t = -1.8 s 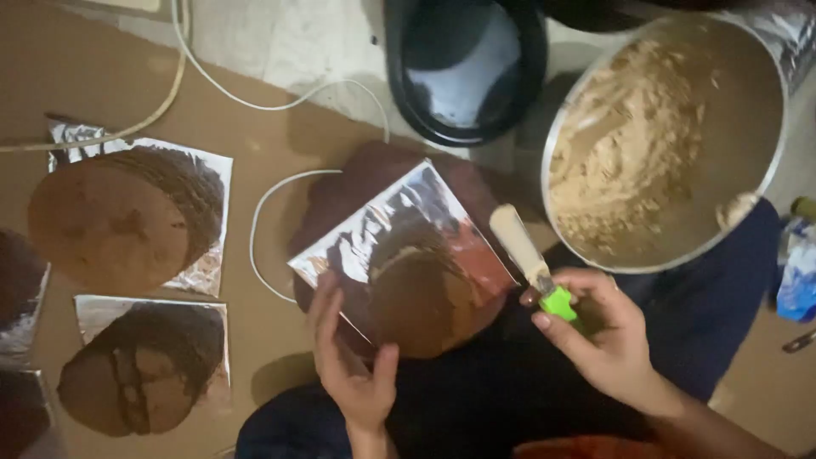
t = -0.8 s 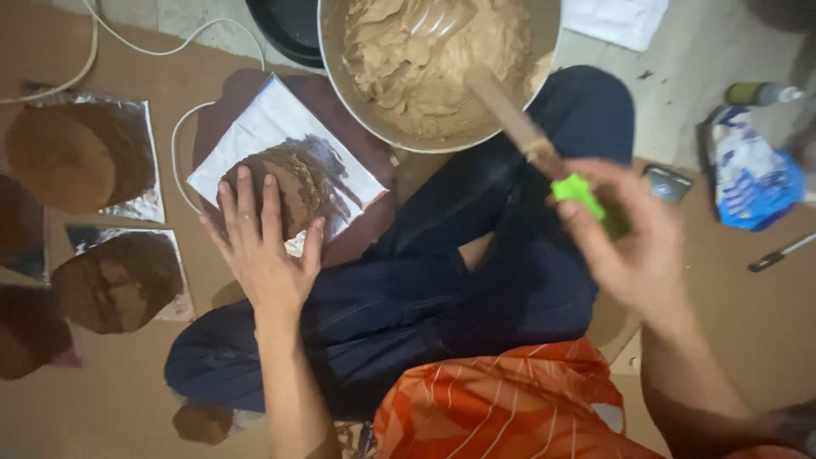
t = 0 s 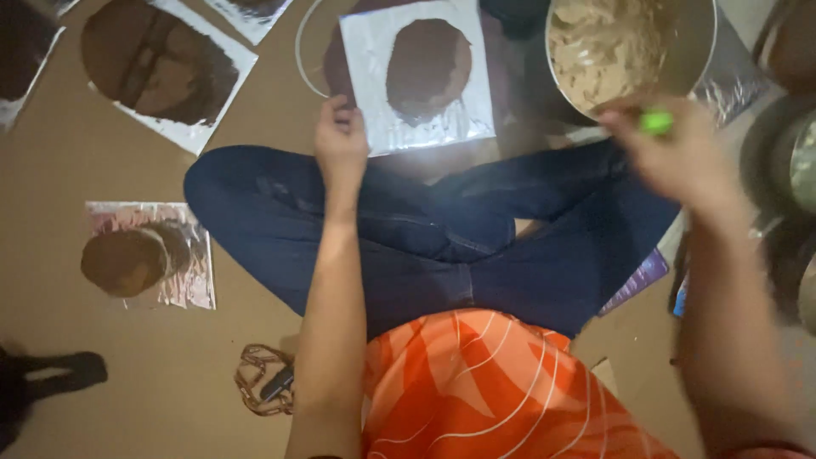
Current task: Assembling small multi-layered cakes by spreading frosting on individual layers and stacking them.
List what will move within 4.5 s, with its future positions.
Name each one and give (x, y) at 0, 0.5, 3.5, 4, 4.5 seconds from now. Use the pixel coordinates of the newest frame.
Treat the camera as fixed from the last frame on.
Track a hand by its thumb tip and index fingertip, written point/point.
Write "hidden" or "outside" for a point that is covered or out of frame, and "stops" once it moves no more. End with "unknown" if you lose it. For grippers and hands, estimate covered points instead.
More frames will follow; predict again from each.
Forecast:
green-handled frosting spatula: (653, 121) (529, 122) hidden hidden hidden
filled chocolate layer cake on foil board: (421, 74) (433, 71) hidden outside outside
left hand: (357, 117)/(348, 102) (381, 123)/(369, 113) unknown
right hand: (612, 122)/(612, 113) (504, 116)/(509, 113) unknown

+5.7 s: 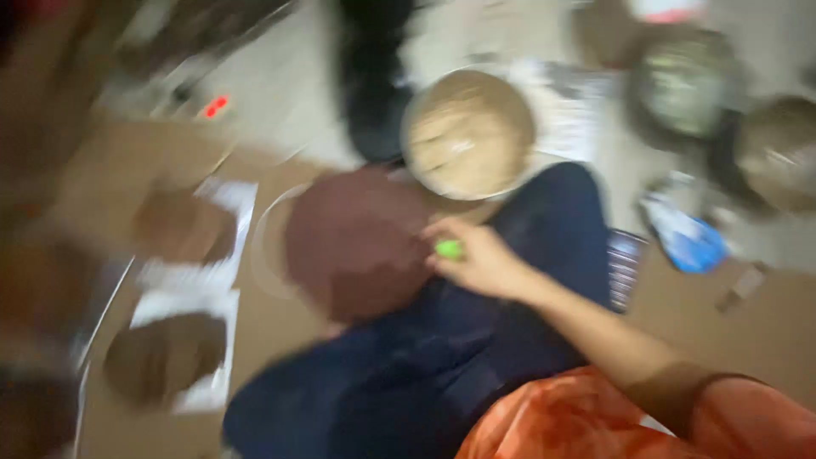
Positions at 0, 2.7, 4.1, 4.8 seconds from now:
green-handled frosting spatula: (446, 249) (717, 104) (404, 249) (407, 254)
small chocolate cake on foil board: hidden (570, 75) (326, 262) (325, 256)
small round chocolate cake layer: hidden (596, 39) (310, 250) (312, 249)
right hand: (431, 261)/(427, 233) (664, 118)/(676, 118) (391, 265)/(398, 246) (392, 270)/(398, 251)

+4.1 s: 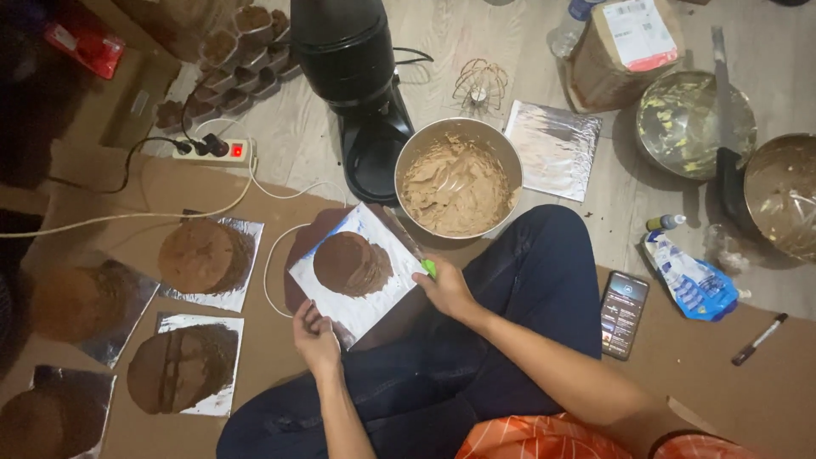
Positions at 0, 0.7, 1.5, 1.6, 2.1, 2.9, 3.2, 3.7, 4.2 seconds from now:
green-handled frosting spatula: (425, 261) (427, 266) (459, 251) (469, 246) (477, 245) (454, 176) (455, 192) (480, 172) (407, 252)
small round chocolate cake layer: (343, 260) (345, 260) (337, 253) (343, 255) (353, 253) (348, 256) (330, 278) (307, 303) (309, 303)
left hand: (327, 320)/(309, 302) (330, 316)/(311, 300) (369, 275)/(323, 229) (375, 282)/(337, 227) (375, 275)/(341, 226) (370, 275)/(327, 231) (359, 289)/(303, 254) (335, 309)/(287, 287) (335, 296)/(286, 285)
right hand: (412, 276)/(420, 259) (413, 280)/(419, 263) (466, 282)/(460, 267) (477, 275)/(470, 261) (485, 268)/(477, 256) (469, 170)/(470, 173) (476, 185)/(460, 183) (503, 176)/(485, 167) (429, 266)/(415, 254)

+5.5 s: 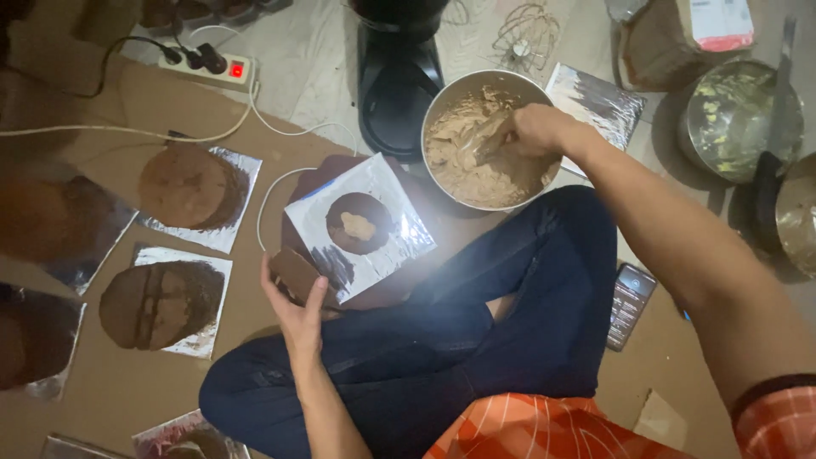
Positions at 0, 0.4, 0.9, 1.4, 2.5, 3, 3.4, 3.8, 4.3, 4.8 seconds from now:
green-handled frosting spatula: (497, 138) (504, 141) (416, 218) (401, 230) (403, 226) (398, 229) (391, 253) (401, 251) (414, 256) (399, 235)
right hand: (511, 147)/(503, 146) (524, 141)/(515, 135) (450, 238)/(431, 218) (437, 243)/(403, 235) (438, 247)/(415, 234) (435, 253)/(407, 239) (417, 270)/(393, 255) (428, 268)/(411, 255) (439, 272)/(422, 260) (430, 251)/(403, 240)

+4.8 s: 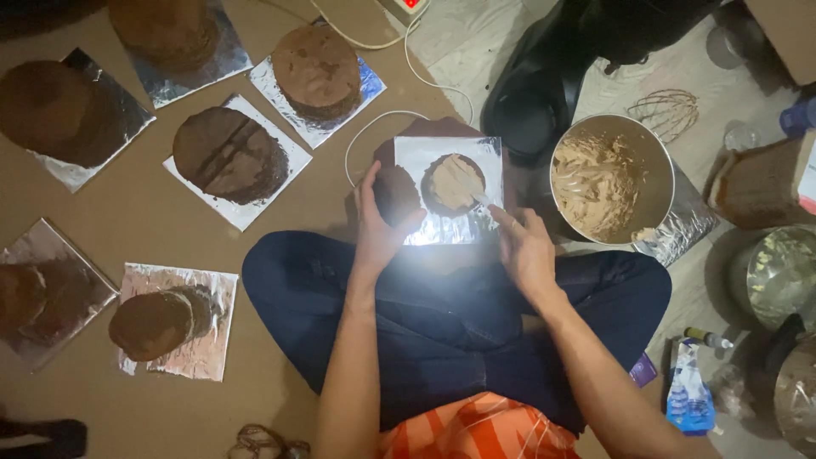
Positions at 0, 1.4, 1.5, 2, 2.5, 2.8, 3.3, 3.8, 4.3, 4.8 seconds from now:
green-handled frosting spatula: (486, 204) (476, 200) (472, 203) (473, 210) (462, 222) (474, 213) (487, 210) (485, 206) (498, 190) (476, 218)
right hand: (505, 232)/(490, 210) (491, 225)/(478, 205) (493, 227)/(476, 208) (492, 245)/(480, 222) (478, 261)/(469, 238) (486, 248)/(480, 225) (503, 234)/(494, 214) (501, 239)/(489, 216) (516, 219)/(508, 198) (499, 254)/(489, 231)

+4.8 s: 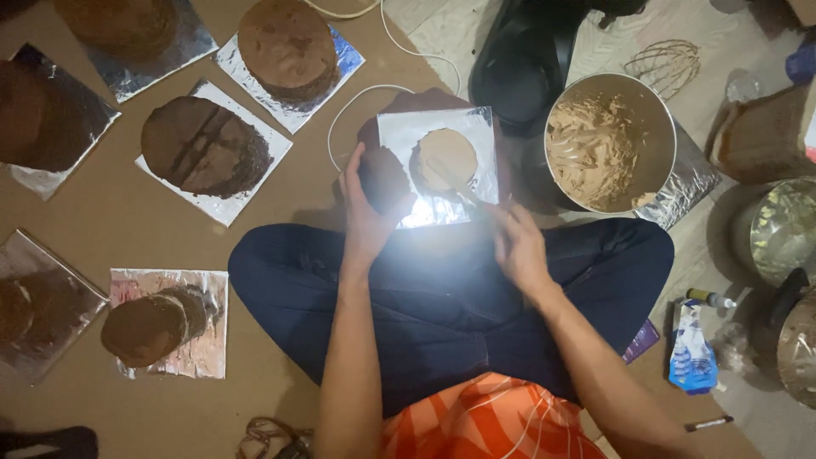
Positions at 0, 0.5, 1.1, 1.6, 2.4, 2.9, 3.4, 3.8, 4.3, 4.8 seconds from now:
green-handled frosting spatula: (469, 196) (461, 196) (470, 193) (476, 187) (471, 201) (612, 153) (604, 136) (631, 146) (548, 179) (479, 183)
right hand: (496, 232)/(484, 209) (477, 230)/(469, 204) (483, 229)/(473, 202) (492, 225)/(480, 204) (483, 226)/(479, 212) (627, 174)/(624, 161) (613, 181)/(623, 167) (657, 160)/(647, 149) (555, 216)/(563, 188) (503, 208)/(484, 188)

